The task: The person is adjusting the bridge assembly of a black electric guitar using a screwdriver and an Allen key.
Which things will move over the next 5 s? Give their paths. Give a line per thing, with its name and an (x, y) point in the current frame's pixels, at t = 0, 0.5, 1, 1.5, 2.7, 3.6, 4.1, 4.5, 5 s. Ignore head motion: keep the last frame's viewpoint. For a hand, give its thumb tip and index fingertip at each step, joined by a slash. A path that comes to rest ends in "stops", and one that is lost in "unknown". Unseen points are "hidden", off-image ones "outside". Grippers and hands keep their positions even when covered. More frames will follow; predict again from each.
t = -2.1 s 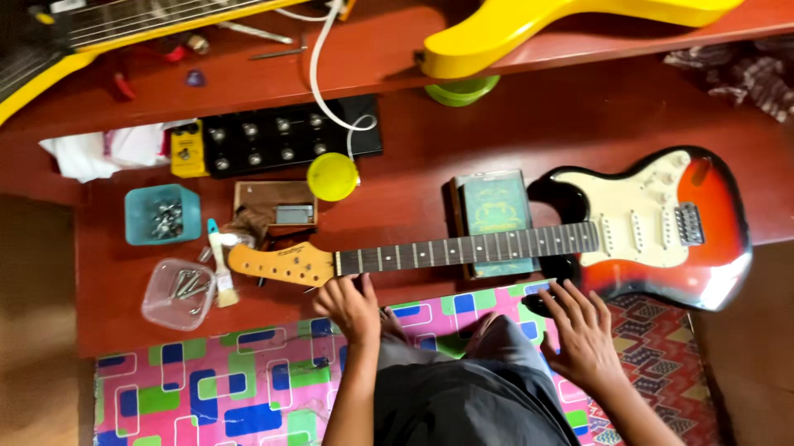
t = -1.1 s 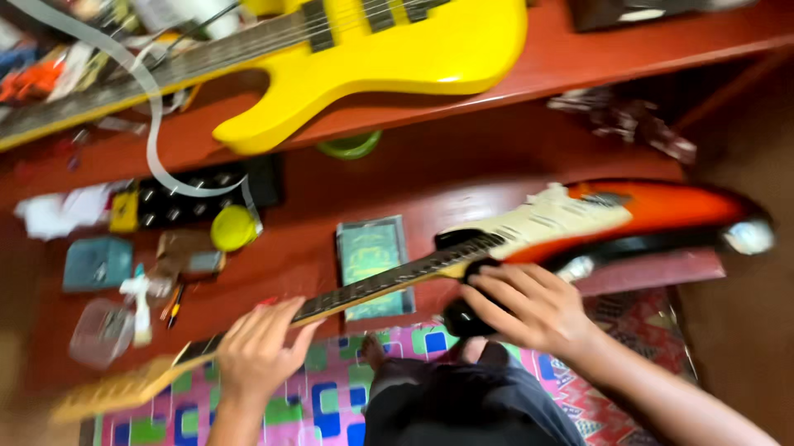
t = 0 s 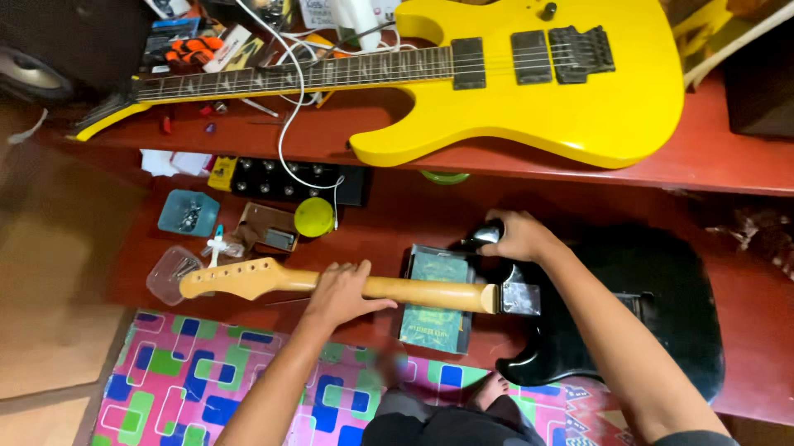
metal tremolo block: (279, 238) (279, 238) (279, 238) (278, 238) (654, 350) (640, 307) (649, 306) (646, 315) (646, 315)
left hand: (393, 307)/(364, 277) (376, 307)/(358, 270) (222, 315)/(224, 307) (186, 299)/(189, 296) (660, 371)/(654, 346) (605, 326)/(602, 322) (606, 318)/(601, 304) (603, 320)/(602, 312) (464, 344)/(466, 347)
right hand: (482, 248)/(486, 228) (458, 256)/(477, 215) (288, 241)/(293, 248) (292, 236)/(291, 230) (662, 382)/(659, 346) (642, 320)/(645, 325) (660, 320)/(663, 318) (691, 312)/(681, 311) (558, 318)/(552, 316)

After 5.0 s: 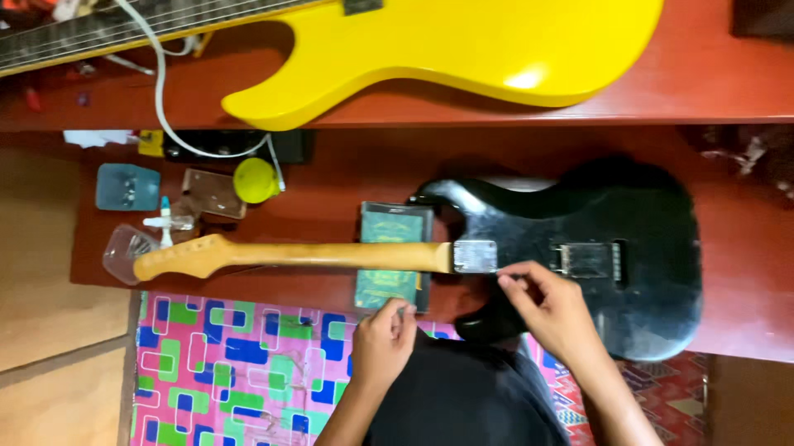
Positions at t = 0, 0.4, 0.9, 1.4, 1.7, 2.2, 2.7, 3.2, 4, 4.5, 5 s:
red-handled screwdriver: hidden hidden (317, 345) (665, 341) (662, 256) (647, 250) (641, 247) (632, 245) (644, 248) (675, 246) (705, 261)
left hand: (408, 312)/(410, 314) (256, 277)/(256, 267) (285, 345)/(291, 345) (529, 275)/(535, 269) (560, 259)/(561, 249) (558, 268)/(560, 248) (556, 271)/(557, 249) (556, 273)/(557, 251) (557, 273)/(559, 252) (559, 274)/(560, 252) (564, 267)/(566, 249)
right hand: (504, 283)/(499, 279) (296, 315)/(290, 284) (343, 339)/(334, 336) (697, 349)/(693, 345) (682, 256)/(676, 254) (670, 247)/(661, 245) (658, 245)/(675, 237) (679, 234)/(665, 237) (685, 242)/(674, 233) (726, 248)/(741, 223) (765, 264)/(774, 248)

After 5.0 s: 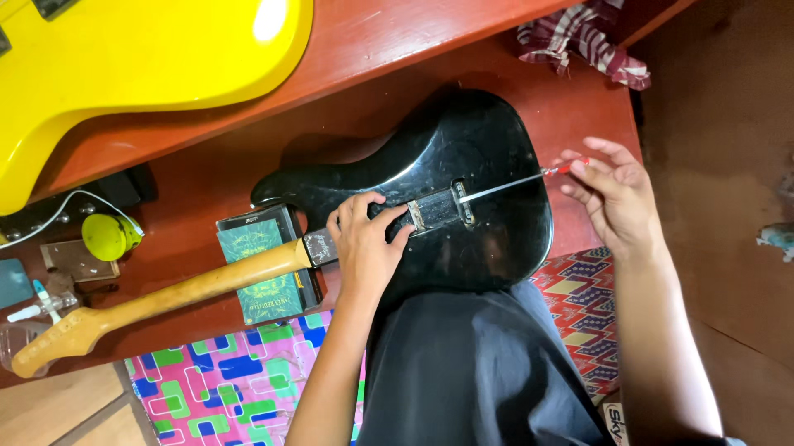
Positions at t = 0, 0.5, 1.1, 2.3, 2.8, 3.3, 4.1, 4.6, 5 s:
red-handled screwdriver: (524, 181) (377, 272) hidden (82, 326) stops
clear plastic screw container: hidden hidden (18, 352) (18, 352) (18, 352) (18, 352) outside (11, 354) (40, 344)
left hand: (409, 227)/(403, 209) (349, 321)/(351, 269) outside/(153, 419) (21, 350)/(16, 348) outside outside outside outside outside
right hand: (578, 165)/(587, 143) (433, 258)/(445, 255) (181, 443)/(172, 437) (122, 330)/(118, 320) (122, 332)/(123, 326) outside outside outside (21, 357)/(37, 354)

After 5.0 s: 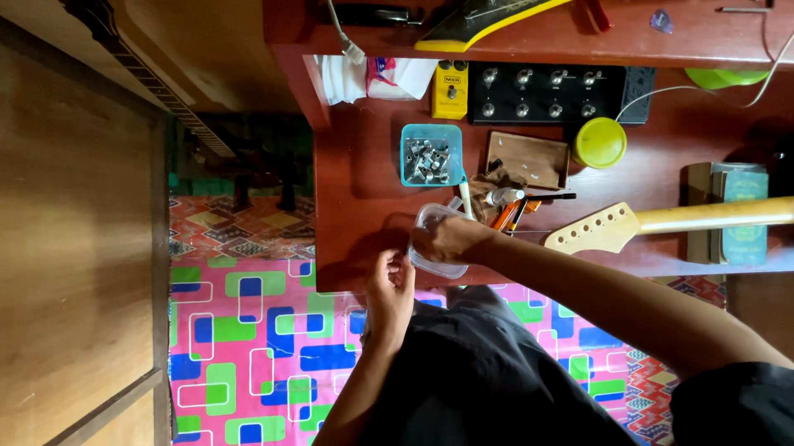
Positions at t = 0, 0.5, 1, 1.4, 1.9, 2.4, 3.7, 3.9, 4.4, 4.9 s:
red-handled screwdriver: (536, 232) hidden hidden hidden (655, 298) outside (730, 172) (727, 171) outside outside
metal tremolo spring: (403, 254) (400, 256) (445, 280) (474, 312) (601, 334) outside (724, 163) (735, 161) (779, 151) outside
metal tremolo spring: hidden hidden hidden hidden hidden (738, 321) (709, 208) (706, 194) (745, 167) (746, 176)
metal tremolo spring: hidden hidden hidden hidden hidden (736, 326) (708, 213) (704, 199) (743, 172) (743, 181)
left hand: (407, 260)/(400, 253) (402, 266)/(400, 260) (445, 290)/(448, 289) (471, 318)/(477, 319) (597, 339)/(599, 348) outside (735, 155)/(745, 159) (748, 152)/(755, 155) outside outside
right hand: (418, 250)/(437, 251) (468, 260)/(461, 249) (559, 308)/(560, 316) (563, 252)/(566, 261) (655, 301)/(648, 290) outside (766, 196)/(759, 184) (759, 196)/(753, 184) outside outside

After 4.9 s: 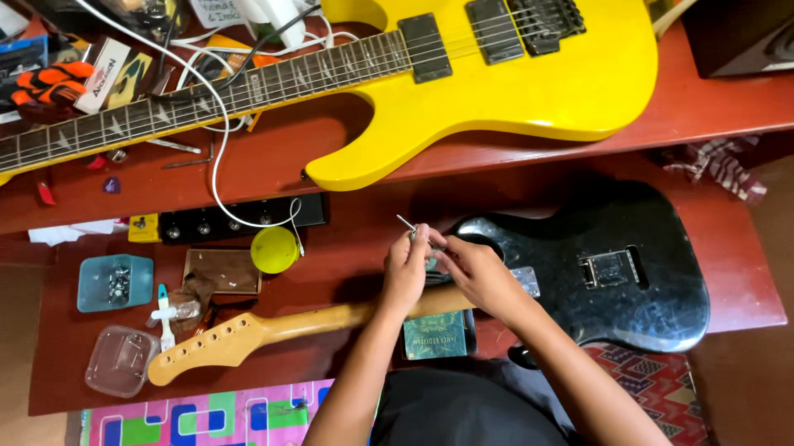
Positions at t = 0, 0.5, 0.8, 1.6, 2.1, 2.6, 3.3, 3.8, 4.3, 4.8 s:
red-handled screwdriver: (419, 233) (480, 248) (530, 271) (694, 264) (693, 247) (643, 264) (643, 255) (633, 247) (601, 245) (592, 263)
metal tremolo spring: (413, 235) (444, 244) (496, 276) (658, 280) (681, 275) (665, 278) (646, 264) (638, 259) (682, 261) (619, 268)
left hand: (430, 227)/(448, 241) (437, 254)/(440, 256) (499, 276)/(506, 269) (648, 285)/(636, 281) (665, 274)/(649, 269) (656, 279)/(619, 251) (630, 262)/(611, 252) (621, 250)/(611, 243) (605, 257)/(613, 248) (591, 274)/(598, 267)
right hand: (438, 259)/(432, 257) (484, 265)/(478, 254) (514, 300)/(517, 276) (684, 288)/(680, 275) (707, 256)/(686, 265) (668, 273)/(654, 260) (673, 271)/(670, 268) (670, 269)/(665, 254) (692, 278)/(681, 257) (633, 278)/(630, 270)

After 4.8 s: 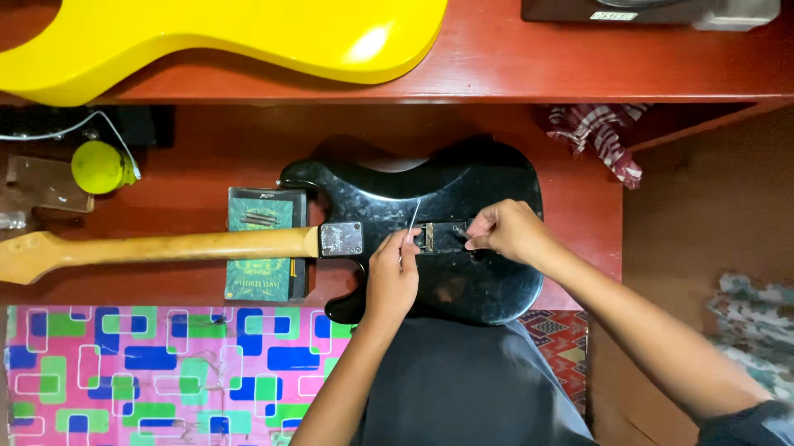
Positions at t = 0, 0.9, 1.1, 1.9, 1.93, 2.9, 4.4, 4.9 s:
red-handled screwdriver: (412, 225) (412, 224) (417, 226) (419, 225) (420, 226) (419, 228) (193, 233) (178, 215)
metal tremolo spring: (460, 234) (455, 237) (450, 239) (442, 245) (443, 245) (452, 246) stops
left hand: (406, 237)/(419, 231) (409, 233)/(420, 229) (414, 233)/(424, 235) (422, 244)/(423, 239) (422, 244)/(423, 239) (424, 243)/(423, 242) (198, 247)/(211, 239) (187, 219)/(201, 216)
right hand: (470, 247)/(470, 237) (467, 250)/(464, 243) (461, 248)/(460, 245) (456, 250)/(454, 249) (457, 247)/(454, 247) (471, 237)/(474, 233) (279, 220)/(282, 216) (239, 223)/(261, 215)

